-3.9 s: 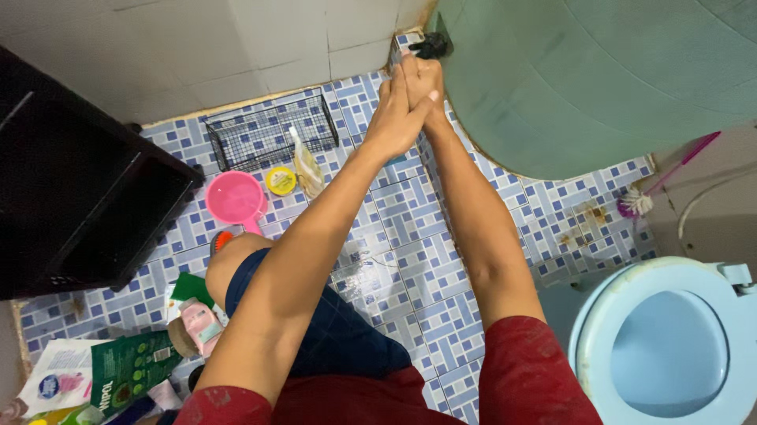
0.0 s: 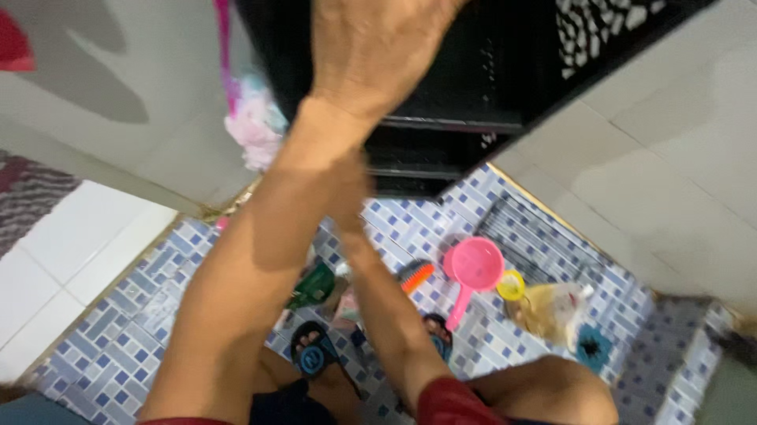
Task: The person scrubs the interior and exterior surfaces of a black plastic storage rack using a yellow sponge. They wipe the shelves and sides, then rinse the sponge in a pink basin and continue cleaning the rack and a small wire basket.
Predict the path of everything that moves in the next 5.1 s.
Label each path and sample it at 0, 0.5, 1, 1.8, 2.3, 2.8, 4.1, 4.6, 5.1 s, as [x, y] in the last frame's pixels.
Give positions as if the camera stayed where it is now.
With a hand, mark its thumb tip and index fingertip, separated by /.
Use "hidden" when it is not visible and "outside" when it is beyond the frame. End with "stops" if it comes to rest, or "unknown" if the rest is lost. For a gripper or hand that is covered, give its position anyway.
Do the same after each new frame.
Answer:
yellow sponge: hidden [461, 183] [473, 166] outside [614, 77] [630, 244] hidden [526, 216] [593, 226]
black wire basket: [535, 246] [535, 246] [535, 246] [535, 246] [535, 246] [535, 246] [544, 205] [599, 187] [590, 179]
right hand: [346, 167]/[350, 159] [472, 183]/[463, 180] [491, 158]/[487, 157] outside [673, 50]/[652, 43] [645, 215]/[636, 240] [441, 263]/[441, 258] [536, 220]/[540, 216] [575, 246]/[583, 231]

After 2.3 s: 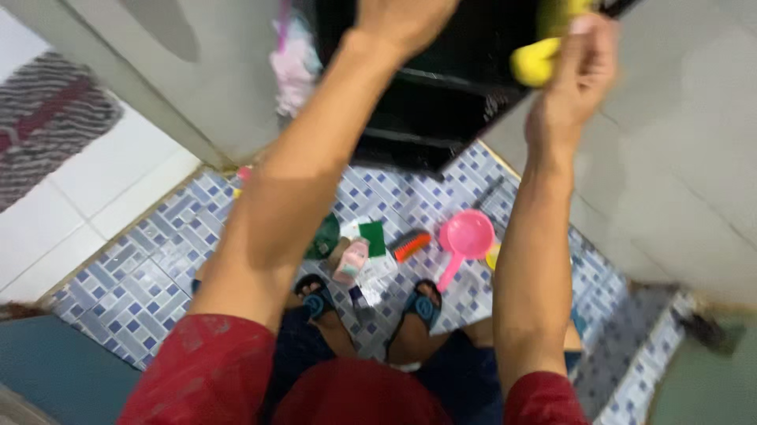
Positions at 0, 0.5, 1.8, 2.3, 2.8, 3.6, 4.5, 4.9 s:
yellow sponge: [544, 50] [577, 204] hidden [495, 182] [541, 178] [443, 229] [541, 207] [591, 196]
black wire basket: [497, 203] [497, 203] [529, 182] [572, 166] [557, 163] [521, 177] [500, 183] [506, 199]
right hand: [579, 28]/[568, 25] [589, 179]/[582, 201] [425, 244]/[426, 241] [503, 186]/[506, 182] [529, 195]/[534, 182] [459, 237]/[452, 221] [510, 210]/[506, 199] [575, 207]/[584, 200]

